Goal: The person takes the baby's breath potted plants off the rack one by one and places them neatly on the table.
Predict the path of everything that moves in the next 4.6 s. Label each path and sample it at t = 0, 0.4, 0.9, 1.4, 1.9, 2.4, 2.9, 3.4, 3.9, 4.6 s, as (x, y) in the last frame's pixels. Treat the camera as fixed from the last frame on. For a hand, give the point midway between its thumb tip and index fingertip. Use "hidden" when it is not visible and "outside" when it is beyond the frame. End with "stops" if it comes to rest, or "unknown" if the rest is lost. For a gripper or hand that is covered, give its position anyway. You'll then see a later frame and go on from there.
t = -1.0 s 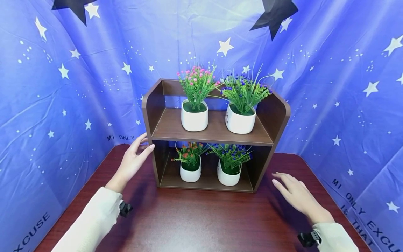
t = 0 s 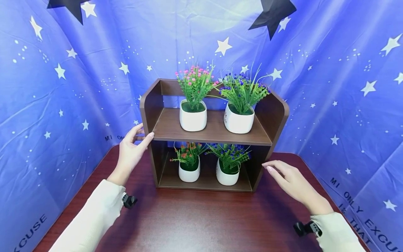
right hand: (270, 168) (267, 162) (263, 152) (258, 136) (259, 121) (252, 114) (249, 111) (248, 110) (248, 111) (249, 114)

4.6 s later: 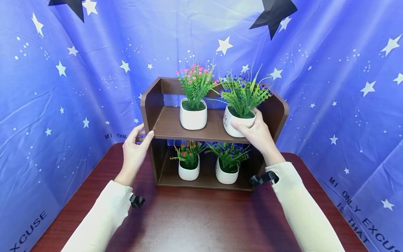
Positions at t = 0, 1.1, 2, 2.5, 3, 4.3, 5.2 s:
blue-flowered plant in white Life pot: (241, 115) (248, 123) (258, 130) (269, 136) (279, 143) (302, 147) (304, 151)
right hand: (249, 113) (256, 122) (264, 131) (275, 138) (285, 147) (309, 152) (310, 157)

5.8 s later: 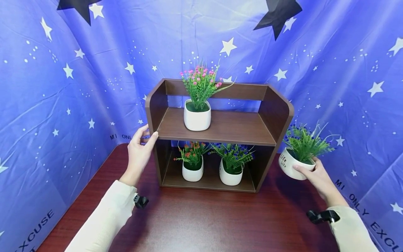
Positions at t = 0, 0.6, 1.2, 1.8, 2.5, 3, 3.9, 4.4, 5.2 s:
blue-flowered plant in white Life pot: (300, 159) (293, 164) (292, 169) (292, 170) (292, 171) (296, 177) (306, 198) (309, 205) (313, 207)
right hand: (310, 161) (300, 165) (299, 170) (299, 172) (298, 173) (306, 178) (314, 201) (322, 210) (333, 203)

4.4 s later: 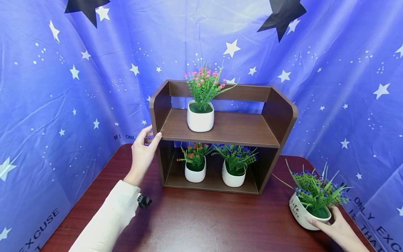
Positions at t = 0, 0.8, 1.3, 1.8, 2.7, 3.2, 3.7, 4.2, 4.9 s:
blue-flowered plant in white Life pot: (313, 207) (318, 210) (327, 212) stops
right hand: (326, 213) (338, 206) (346, 190) (339, 172) (301, 160) (274, 151) (250, 143) (231, 131) (217, 118)

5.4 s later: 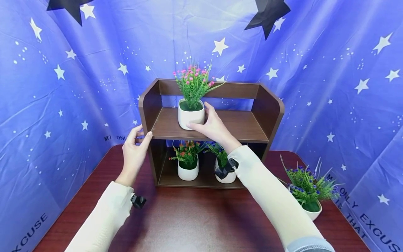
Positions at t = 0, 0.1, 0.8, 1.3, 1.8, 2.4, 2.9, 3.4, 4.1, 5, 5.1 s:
pink-flowered plant in white pot: (191, 108) (191, 108) (191, 108) (192, 108) (191, 110) (198, 115) (206, 123) (218, 132) (238, 143) (251, 169) (252, 172)
right hand: (200, 112) (199, 111) (196, 107) (196, 107) (196, 109) (202, 115) (212, 126) (223, 138) (245, 150) (257, 177) (258, 180)

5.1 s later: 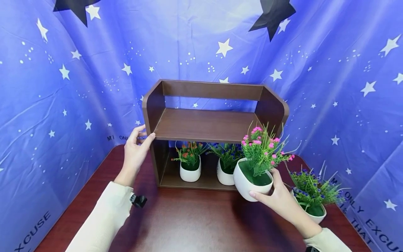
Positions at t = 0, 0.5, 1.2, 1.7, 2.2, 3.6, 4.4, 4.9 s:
pink-flowered plant in white pot: (256, 174) (259, 187) (262, 199) (262, 203) stops
right hand: (261, 182) (265, 193) (269, 203) (270, 208) (265, 208) (273, 206) (283, 179) (284, 164)

